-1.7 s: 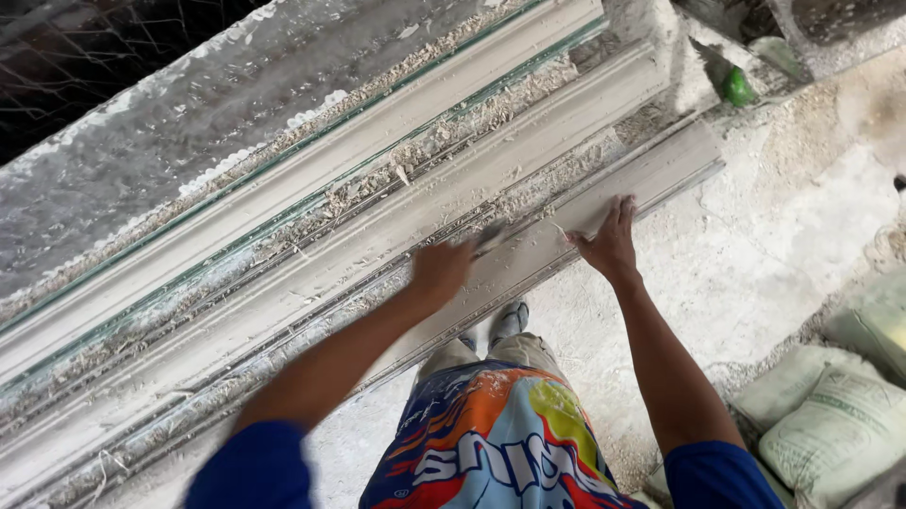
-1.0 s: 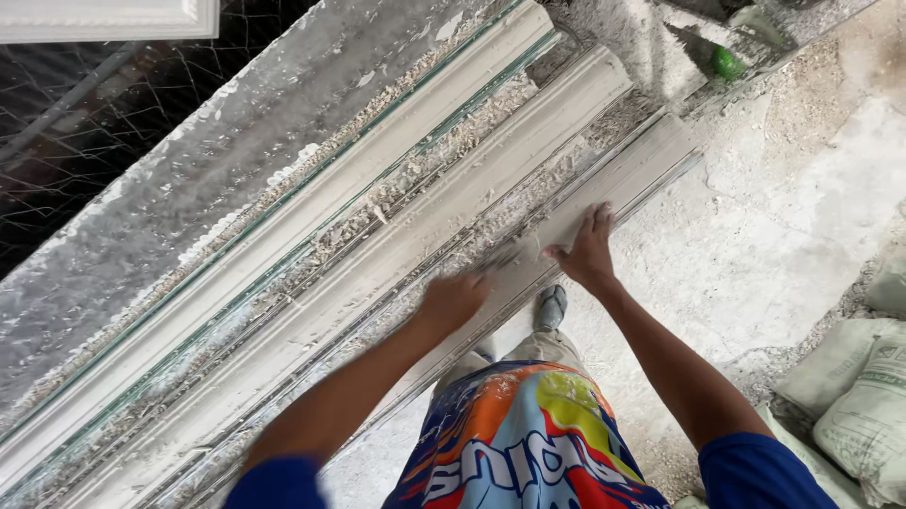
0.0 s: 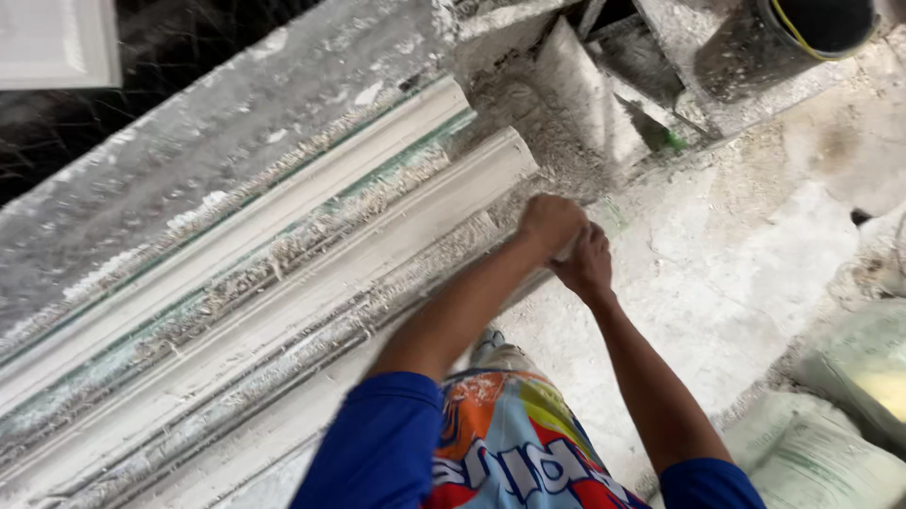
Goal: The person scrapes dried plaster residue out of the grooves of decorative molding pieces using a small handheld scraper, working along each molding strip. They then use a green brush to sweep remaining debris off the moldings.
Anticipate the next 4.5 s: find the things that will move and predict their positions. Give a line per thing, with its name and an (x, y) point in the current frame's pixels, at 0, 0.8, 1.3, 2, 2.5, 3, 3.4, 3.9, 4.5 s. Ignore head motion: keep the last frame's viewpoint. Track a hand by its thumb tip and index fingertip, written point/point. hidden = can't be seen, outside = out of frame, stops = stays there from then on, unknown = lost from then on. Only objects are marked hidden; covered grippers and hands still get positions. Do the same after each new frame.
small handheld scraper: (437, 283) (541, 204) (348, 333) (542, 202) (371, 338) outside outside outside outside
left hand: (569, 230)/(565, 223) (526, 216)/(526, 210) (337, 358)/(335, 338) (534, 214)/(528, 202) (379, 368)/(373, 358) outside outside outside outside
right hand: (534, 261)/(587, 204) (530, 264)/(584, 208) (529, 263)/(583, 212) (527, 257)/(586, 199) (464, 300)/(462, 296) outside/(274, 497) outside outside outside

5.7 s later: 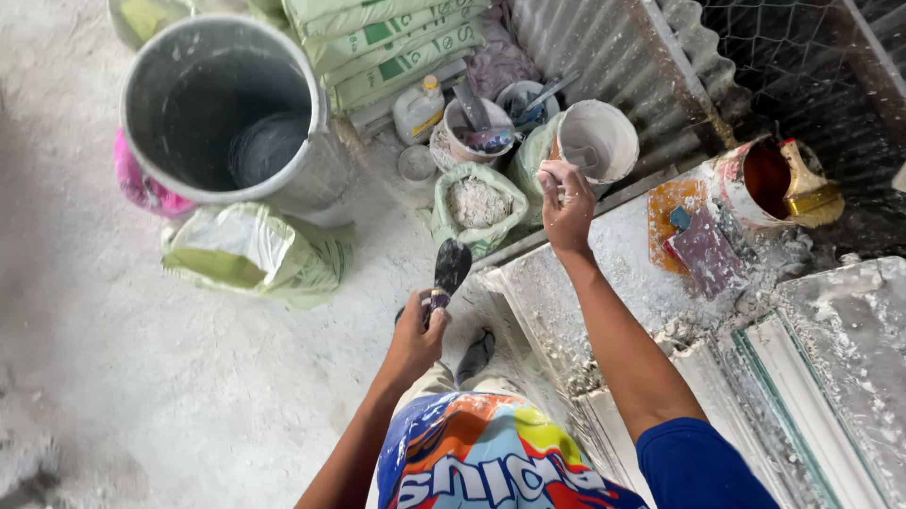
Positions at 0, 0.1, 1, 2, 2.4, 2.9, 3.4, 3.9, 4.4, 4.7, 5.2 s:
small handheld scraper: (449, 271) (442, 265) (532, 373) outside (569, 407) (551, 406) (580, 392) (614, 453) (587, 403) (614, 450) outside
left hand: (444, 308)/(443, 294) (432, 304)/(431, 290) (528, 379)/(530, 390) outside/(628, 503) (561, 398)/(566, 391) (543, 397)/(560, 379) (538, 397)/(538, 383) (596, 433)/(616, 450) (565, 379)/(582, 393) (616, 439)/(613, 438) outside/(657, 506)
right hand: (542, 173)/(543, 168) (541, 157)/(540, 148) outside outside (580, 431)/(583, 401) (553, 423)/(564, 395) outside/(591, 502) outside outside outside outside

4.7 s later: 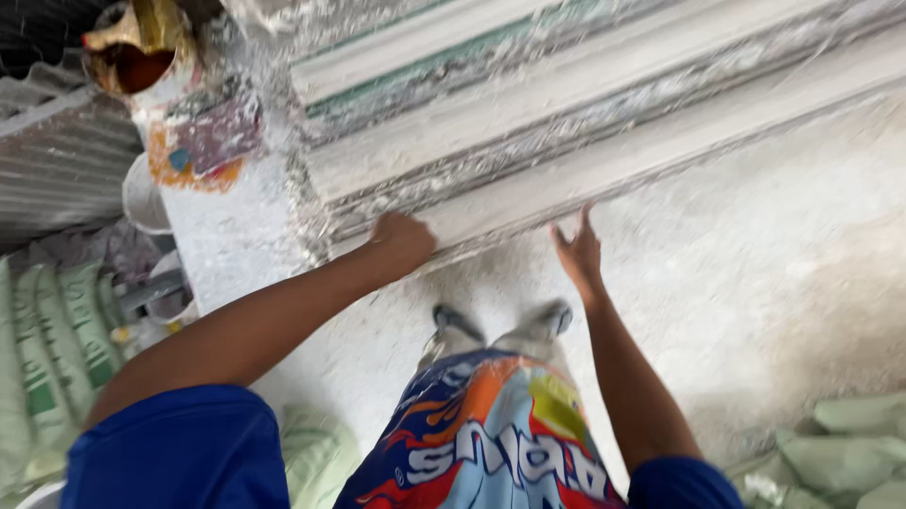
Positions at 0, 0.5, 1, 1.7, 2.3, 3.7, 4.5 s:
small handheld scraper: (406, 259) (486, 223) (436, 240) (578, 187) (600, 179) hidden hidden
left hand: (407, 249)/(406, 251) (466, 236)/(469, 220) (416, 252)/(420, 234) (571, 191)/(557, 193) (588, 190)/(595, 174) (648, 178)/(650, 168) (708, 150)/(699, 149)
right hand: (544, 217)/(592, 184) (618, 202)/(661, 169) (622, 186)/(661, 152) (645, 181)/(688, 141) (682, 178)/(701, 139) (758, 260)/(743, 267) (830, 193)/(817, 187)

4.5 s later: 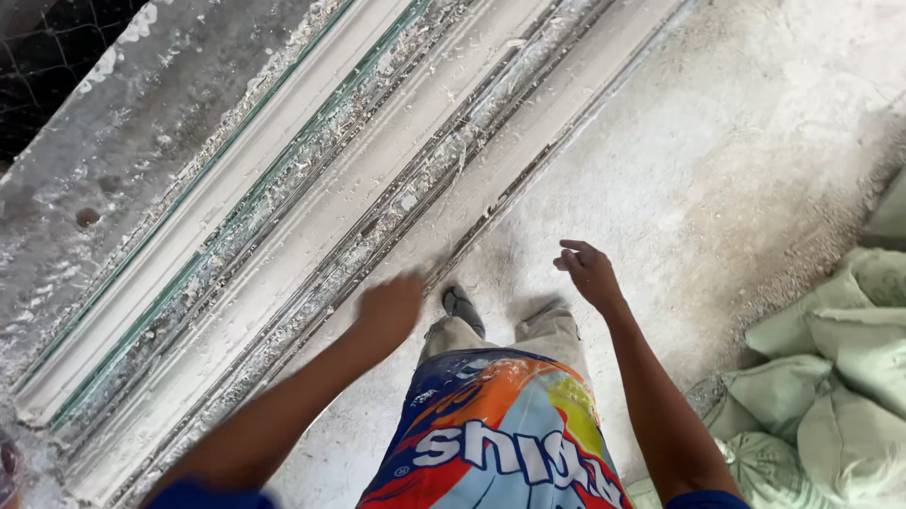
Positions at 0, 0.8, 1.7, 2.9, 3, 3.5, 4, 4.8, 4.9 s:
small handheld scraper: hidden (589, 84) hidden outside outside outside outside outside outside
left hand: (415, 285)/(415, 280) (573, 102)/(567, 101) (668, 82)/(663, 83) outside outside outside (679, 9)/outside outside outside
right hand: (562, 247)/(558, 237) (620, 80)/(648, 31) (685, 85)/(681, 100) outside outside outside outside outside outside

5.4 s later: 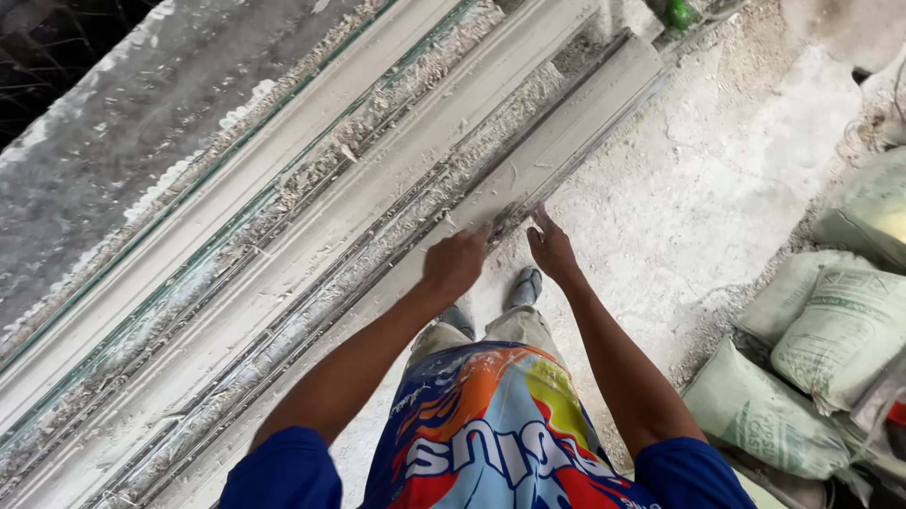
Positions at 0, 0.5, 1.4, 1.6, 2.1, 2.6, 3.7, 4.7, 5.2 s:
small handheld scraper: (497, 225) (525, 204) (547, 199) (659, 86) (495, 248) (628, 118) (670, 78) (604, 52) (590, 64)
left hand: (473, 253)/(480, 232) (503, 218)/(512, 202) (516, 241)/(514, 234) (630, 127)/(620, 117) (449, 301)/(461, 266) (587, 159)/(584, 151) (614, 129)/(617, 123) (570, 112)/(560, 98) (569, 105)/(557, 89)
right hand: (523, 219)/(537, 185) (532, 214)/(547, 185) (599, 160)/(588, 158) (637, 108)/(612, 107) (640, 86)/(614, 88) (678, 74)/(627, 81) (691, 65)/(643, 56) (653, 66)/(604, 76) (611, 93)/(600, 114)

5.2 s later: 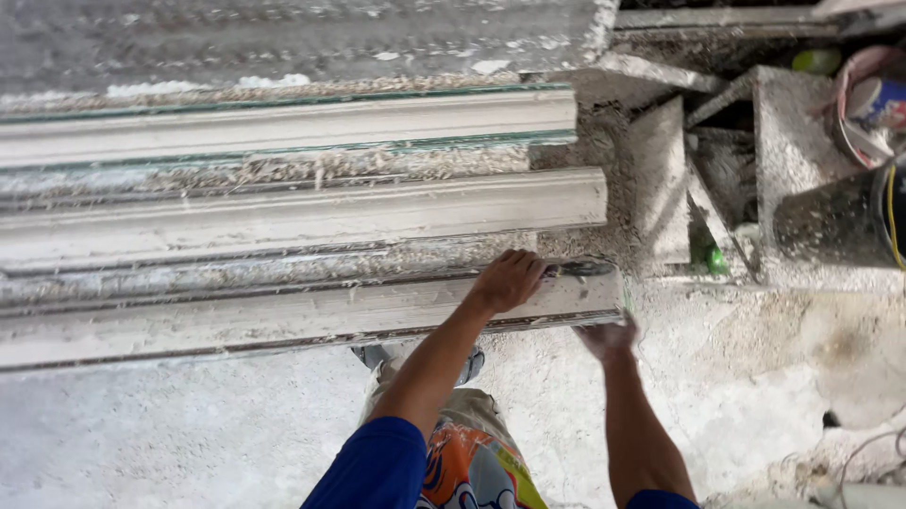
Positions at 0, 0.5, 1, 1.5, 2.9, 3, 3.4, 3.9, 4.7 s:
small handheld scraper: (571, 267) (320, 348) outside outside outside stops
left hand: (546, 279)/(546, 259) (340, 363)/(334, 357) outside outside outside outside outside outside outside
right hand: (589, 295)/(573, 302) (363, 354)/(370, 365) outside/(14, 463) outside outside outside unknown

